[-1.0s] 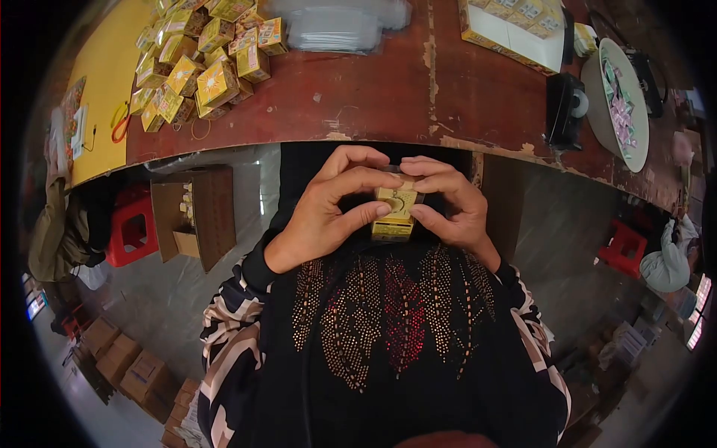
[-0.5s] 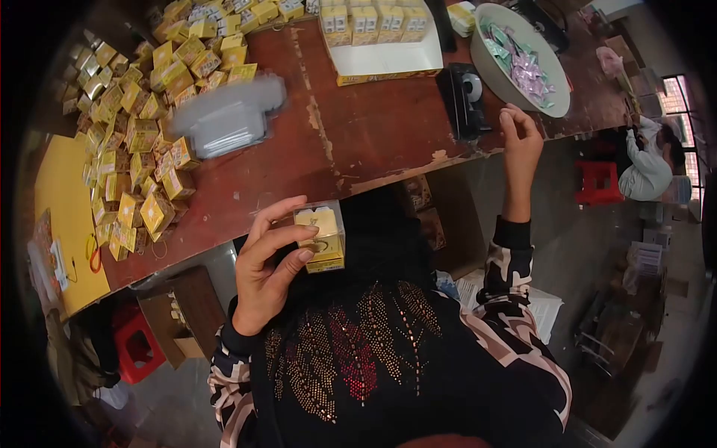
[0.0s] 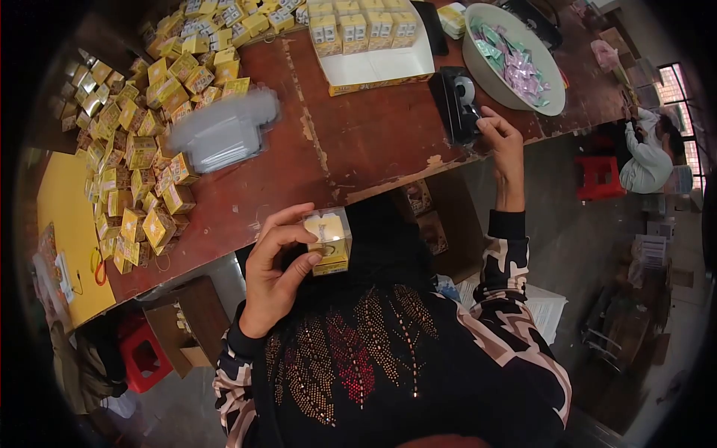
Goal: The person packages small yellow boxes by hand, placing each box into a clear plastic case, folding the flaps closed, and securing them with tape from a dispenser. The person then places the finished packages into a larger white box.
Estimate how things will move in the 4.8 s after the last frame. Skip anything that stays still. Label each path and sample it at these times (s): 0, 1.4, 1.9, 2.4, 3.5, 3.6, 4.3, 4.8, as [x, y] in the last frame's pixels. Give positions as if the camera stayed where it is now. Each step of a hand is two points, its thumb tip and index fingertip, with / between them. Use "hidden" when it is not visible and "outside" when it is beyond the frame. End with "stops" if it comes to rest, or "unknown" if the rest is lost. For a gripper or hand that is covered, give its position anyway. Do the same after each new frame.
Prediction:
yellow boxes in clear plastic case: [327, 241] [305, 211] [314, 222] [333, 218] [336, 229] [334, 228] [312, 210] [311, 211]
left hand: [320, 257]/[314, 240] [309, 239]/[305, 234] [314, 242]/[302, 226] [322, 248]/[307, 200] [336, 261]/[321, 204] [336, 261]/[320, 204] [316, 238]/[286, 197] [317, 243]/[286, 199]
right hand: [479, 122]/[476, 124] [331, 223]/[335, 163] [328, 216]/[333, 186] [350, 242]/[335, 155] [485, 135]/[482, 137] [479, 138]/[476, 141] [367, 224]/[373, 152] [332, 219]/[337, 165]

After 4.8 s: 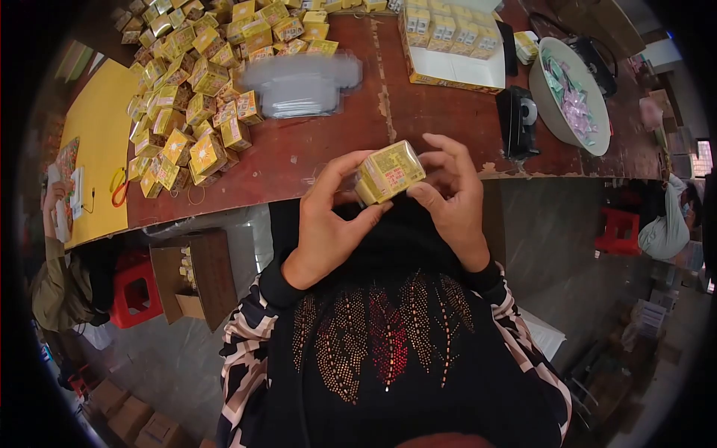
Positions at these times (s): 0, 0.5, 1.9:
yellow boxes in clear plastic case: [389, 174] [397, 181] [423, 43]
left hand: [385, 206]/[370, 155] [381, 199]/[401, 175] [297, 127]/[300, 92]
right hand: [408, 186]/[421, 140] [459, 176]/[431, 122] [435, 55]/[430, 25]

